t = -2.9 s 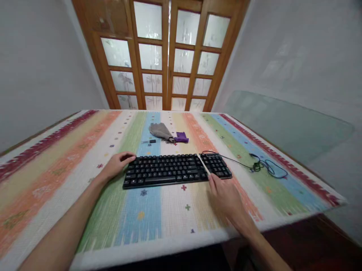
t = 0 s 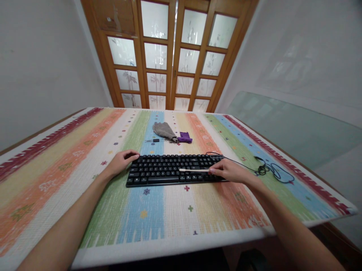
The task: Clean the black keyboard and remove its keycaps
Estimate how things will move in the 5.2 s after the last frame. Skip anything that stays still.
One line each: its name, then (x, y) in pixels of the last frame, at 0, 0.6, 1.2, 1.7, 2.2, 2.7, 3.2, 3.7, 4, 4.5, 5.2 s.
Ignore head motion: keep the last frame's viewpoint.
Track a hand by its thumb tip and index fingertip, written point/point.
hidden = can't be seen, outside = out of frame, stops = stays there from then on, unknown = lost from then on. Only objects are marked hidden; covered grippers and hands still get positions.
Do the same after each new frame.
thin white brush with dark bristles: (196, 171) (216, 170) (214, 152) (202, 133) (191, 130) (147, 141) (146, 147) stops
left hand: (141, 156)/(140, 157) (140, 156)/(140, 157) (140, 156)/(139, 157) (140, 156)/(140, 157) (140, 156)/(140, 157) (140, 156)/(140, 157) (140, 156)/(140, 158) (137, 150)/(139, 155) (133, 147)/(137, 154) (130, 148)/(134, 145) (133, 151)/(137, 151)
right hand: (209, 171)/(218, 180) (227, 170)/(234, 180) (227, 154)/(227, 161) (210, 138)/(212, 142) (198, 135)/(198, 137) (156, 143)/(156, 142) (156, 142)/(158, 144) (216, 137)/(212, 144) (232, 141)/(227, 150) (231, 143)/(225, 152) (227, 146)/(222, 153)

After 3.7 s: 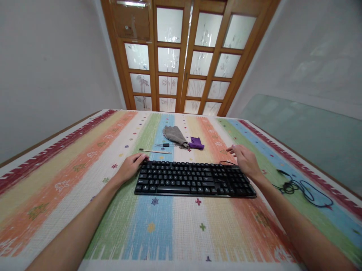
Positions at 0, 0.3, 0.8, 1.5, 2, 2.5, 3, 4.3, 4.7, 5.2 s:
purple cleaning cloth: (196, 144) (196, 144) (196, 144) (196, 144) (196, 144) (196, 144) (196, 143) (143, 170) (145, 168) (152, 169)
left hand: (147, 155)/(149, 160) (144, 152)/(147, 159) (141, 153)/(144, 150) (144, 157)/(147, 156) (146, 157)/(148, 158) (145, 158)/(148, 159) (144, 157)/(146, 165) (137, 151)/(146, 165) stops
right hand: (234, 146)/(227, 153) (253, 152)/(245, 161) (251, 154)/(243, 163) (246, 157)/(239, 164) (235, 160)/(231, 166) (231, 160)/(230, 169) (200, 150)/(198, 146) (148, 170)/(146, 172) (151, 169)/(148, 170) (159, 171)/(155, 172)

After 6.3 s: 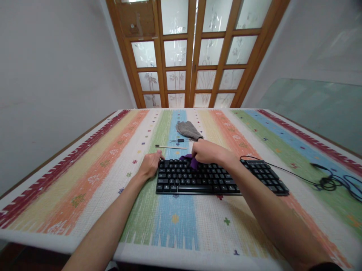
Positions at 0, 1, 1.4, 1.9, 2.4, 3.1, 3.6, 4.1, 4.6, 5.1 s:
purple cleaning cloth: (191, 160) (187, 159) (195, 159) (195, 160) (197, 149) (198, 157) (211, 151) (208, 158) (221, 154) (216, 157)
right hand: (198, 156)/(194, 159) (190, 158)/(191, 159) (197, 158)/(199, 160) (197, 161)/(200, 164) (197, 149)/(198, 153) (202, 160)/(202, 162) (210, 148)/(208, 150) (211, 160)/(213, 161) (220, 153)/(221, 156) (218, 157)/(217, 160)

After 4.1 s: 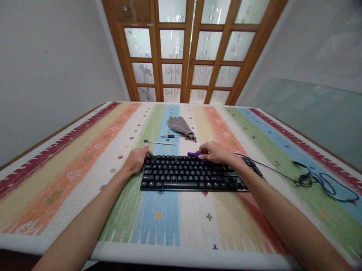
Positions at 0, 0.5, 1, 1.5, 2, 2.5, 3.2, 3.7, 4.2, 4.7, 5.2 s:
purple cleaning cloth: (197, 155) (210, 151) (205, 154) (222, 151) (216, 154) (227, 155) (221, 149) (207, 160) (208, 154) (200, 159) (193, 159)
right hand: (200, 157)/(201, 158) (209, 150)/(210, 153) (207, 154)/(206, 157) (220, 151)/(218, 154) (218, 156)/(220, 159) (229, 155)/(229, 157) (221, 148)/(221, 151) (213, 163)/(213, 161) (208, 156)/(213, 156) (205, 160)/(206, 160) (198, 162)/(200, 162)

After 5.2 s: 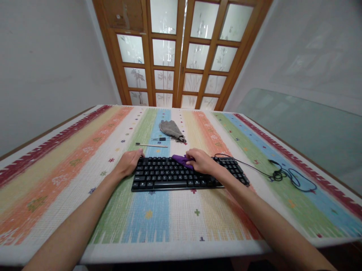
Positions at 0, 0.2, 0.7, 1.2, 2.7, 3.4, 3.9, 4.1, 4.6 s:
purple cleaning cloth: (183, 160) (183, 160) (179, 155) (174, 159) (160, 161) (158, 158) (154, 159) (155, 155) (149, 158)
right hand: (188, 163)/(189, 162) (187, 161)/(188, 161) (181, 158)/(184, 158) (179, 159)/(179, 159) (164, 163)/(164, 161) (160, 159)/(163, 158) (158, 159)/(159, 157) (157, 155)/(159, 154) (152, 161)/(151, 158)

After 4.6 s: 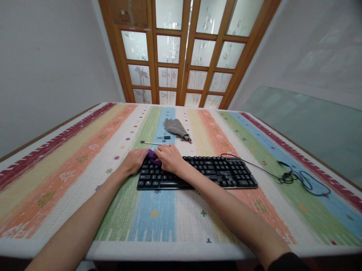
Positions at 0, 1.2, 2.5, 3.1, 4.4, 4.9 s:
purple cleaning cloth: (154, 157) (148, 155) (143, 163) (147, 161) (158, 162) (147, 162)
left hand: (149, 149)/(146, 160) (146, 146)/(145, 159) (143, 144)/(147, 160) stops
right hand: (157, 159)/(156, 156) (149, 156)/(149, 153) (144, 167)/(145, 163) (150, 166)/(152, 161) (163, 163)/(163, 161) (152, 166)/(150, 161)

